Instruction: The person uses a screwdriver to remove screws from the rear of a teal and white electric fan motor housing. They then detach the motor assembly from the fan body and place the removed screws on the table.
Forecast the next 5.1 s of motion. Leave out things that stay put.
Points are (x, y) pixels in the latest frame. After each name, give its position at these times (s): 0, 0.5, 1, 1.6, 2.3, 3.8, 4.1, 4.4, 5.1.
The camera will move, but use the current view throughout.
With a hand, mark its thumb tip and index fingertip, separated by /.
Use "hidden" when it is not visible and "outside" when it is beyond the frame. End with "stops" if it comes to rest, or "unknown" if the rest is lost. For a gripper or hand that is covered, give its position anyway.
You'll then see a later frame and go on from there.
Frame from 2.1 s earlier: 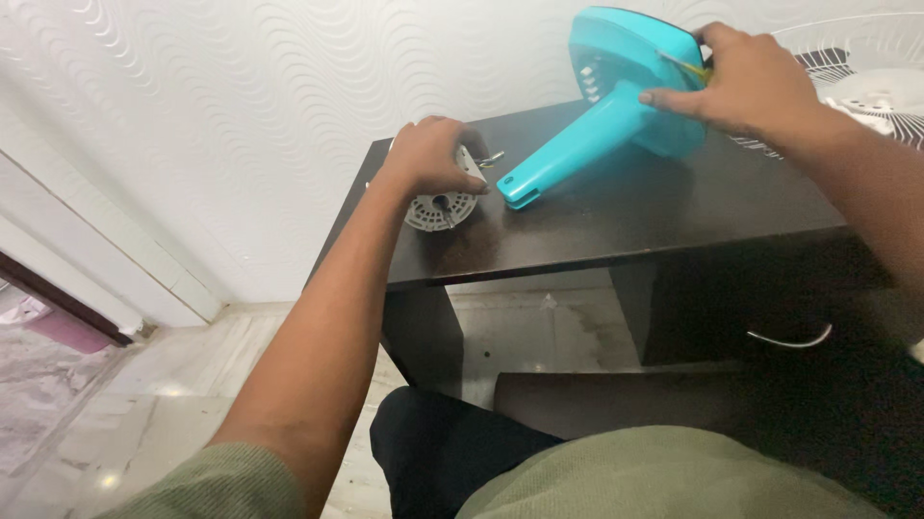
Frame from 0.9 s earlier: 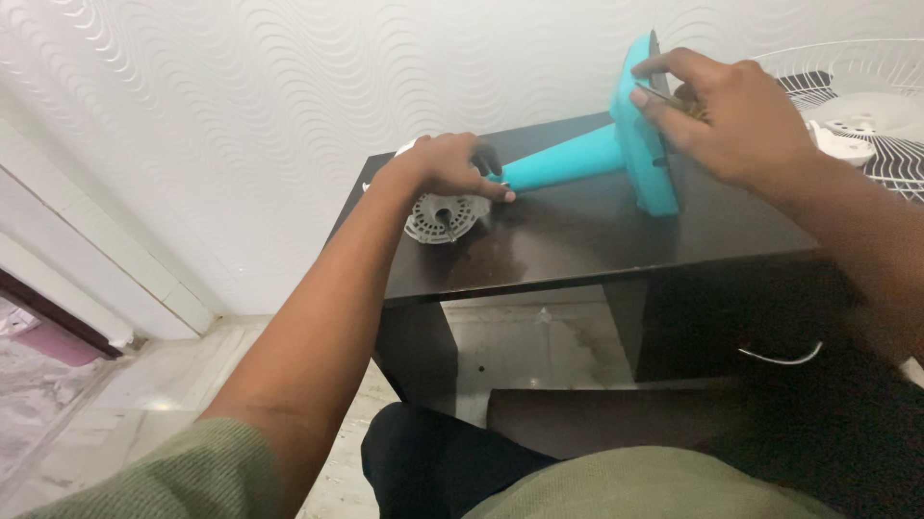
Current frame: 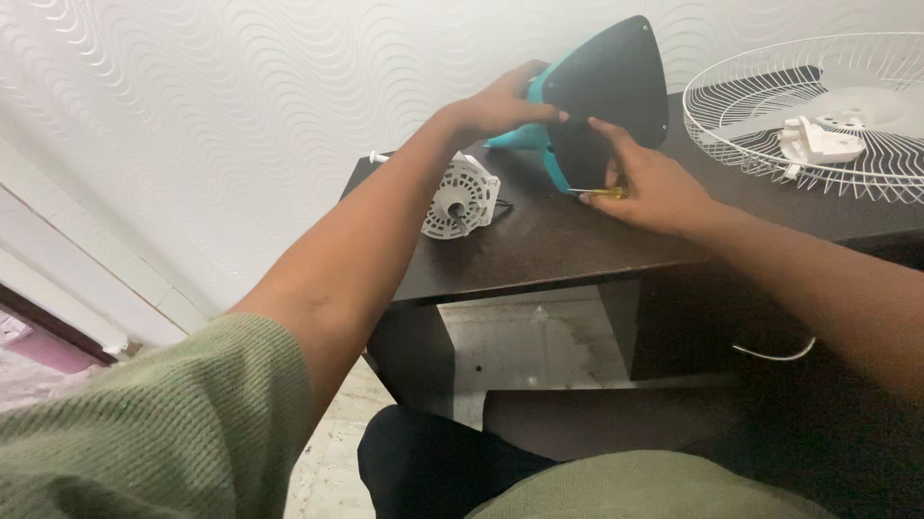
teal fan base with black bottom plate: (595, 104) (578, 111) (563, 114) (567, 122) (564, 123) (569, 120) stops
yellow-handled screwdriver: (603, 192) (643, 122) (658, 168) (681, 166) (681, 169) (683, 163) (679, 158) stops
left hand: (563, 121)/(561, 74) (517, 80)/(519, 59) (527, 101)/(515, 88) (525, 91)/(504, 97) (521, 101)/(496, 93) (521, 98)/(493, 88) (520, 103)/(492, 88) (519, 104)/(511, 101) (517, 106)/(499, 92)
right hand: (587, 197)/(596, 120) (658, 130)/(665, 120) (662, 173)/(670, 165) (674, 174)/(681, 160) (674, 171)/(674, 161) (678, 165)/(685, 156) (675, 157)/(687, 158) (670, 165)/(676, 156) (677, 178)/(673, 154)

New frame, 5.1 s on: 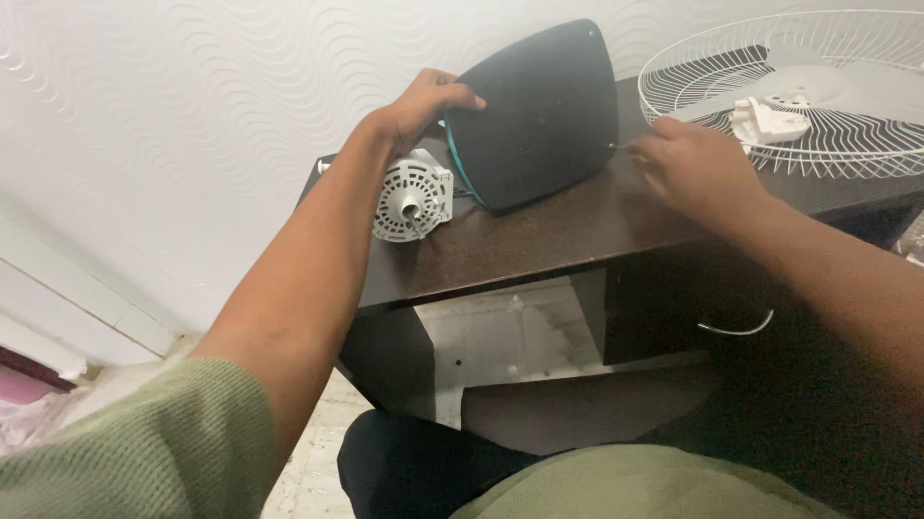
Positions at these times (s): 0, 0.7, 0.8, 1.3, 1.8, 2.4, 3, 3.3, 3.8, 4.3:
left hand: (478, 107)/(461, 93) (475, 107)/(476, 109) stops
right hand: (640, 170)/(634, 146) (641, 165)/(636, 140) (631, 156)/(648, 141) (635, 151)/(655, 151) (633, 149)/(650, 147) (640, 150)/(653, 146) (643, 156)/(650, 146) (639, 151)/(658, 152) (634, 155)/(649, 150) (649, 162)/(646, 148)

